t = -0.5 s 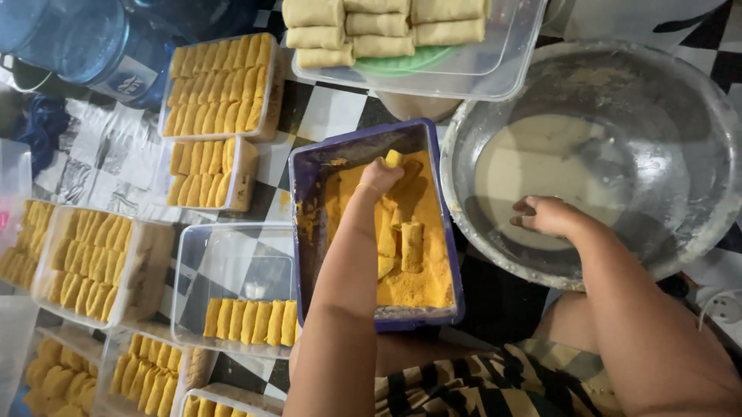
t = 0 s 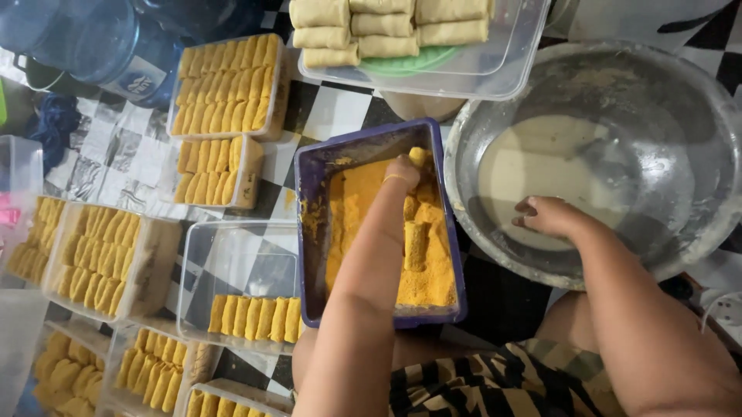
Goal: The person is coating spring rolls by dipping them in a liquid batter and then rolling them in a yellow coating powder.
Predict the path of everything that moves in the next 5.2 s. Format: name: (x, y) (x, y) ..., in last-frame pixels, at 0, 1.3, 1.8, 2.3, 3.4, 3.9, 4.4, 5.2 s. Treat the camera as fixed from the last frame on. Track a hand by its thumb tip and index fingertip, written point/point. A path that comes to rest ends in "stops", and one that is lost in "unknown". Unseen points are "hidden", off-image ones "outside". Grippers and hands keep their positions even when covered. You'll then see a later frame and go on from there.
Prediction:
yellow coated spring roll: (417, 158) (198, 262) (200, 273) (205, 307) stops
yellow coated spring roll: hidden hidden hidden (294, 257) (300, 284) stops
yellow coated spring roll: (379, 254) (379, 254) (379, 254) (379, 254) hidden (361, 264) (274, 256) (286, 278)
yellow coated spring roll: (383, 223) (383, 223) (383, 223) (383, 223) (388, 257) (381, 257) (300, 249) (278, 280)
left hand: (416, 170)/(410, 166) (211, 269)/(194, 257) (210, 281)/(199, 274) (309, 256)/(309, 260) (394, 278)/(380, 251) (373, 260)/(364, 247) (288, 253)/(275, 247) (289, 272)/(280, 257)

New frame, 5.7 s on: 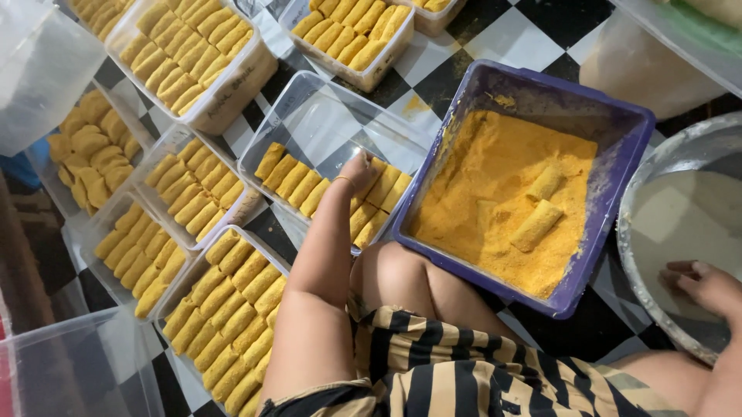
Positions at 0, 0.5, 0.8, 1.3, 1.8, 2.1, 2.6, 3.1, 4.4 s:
yellow coated spring roll: (536, 226) (536, 226) (536, 226) (536, 226) (556, 234) (530, 222) (374, 151) (354, 170) (357, 177)
yellow coated spring roll: hidden hidden hidden (516, 208) (557, 231) (533, 232) (358, 160) (338, 169) (344, 168)
left hand: (377, 170)/(372, 163) (403, 189)/(403, 192) (448, 162)/(450, 165) (510, 199)/(503, 196) (560, 247)/(556, 227) (522, 229)/(552, 217) (374, 159)/(372, 143) (359, 169)/(351, 164) (502, 154)/(500, 159)
right hand: (663, 271)/(669, 267) (661, 269)/(666, 265) (663, 264)/(668, 260) (663, 262)/(671, 256) (663, 263)/(668, 260) (657, 264)/(663, 258) (674, 265)/(670, 260) (669, 271)/(675, 264) (650, 262)/(658, 258)

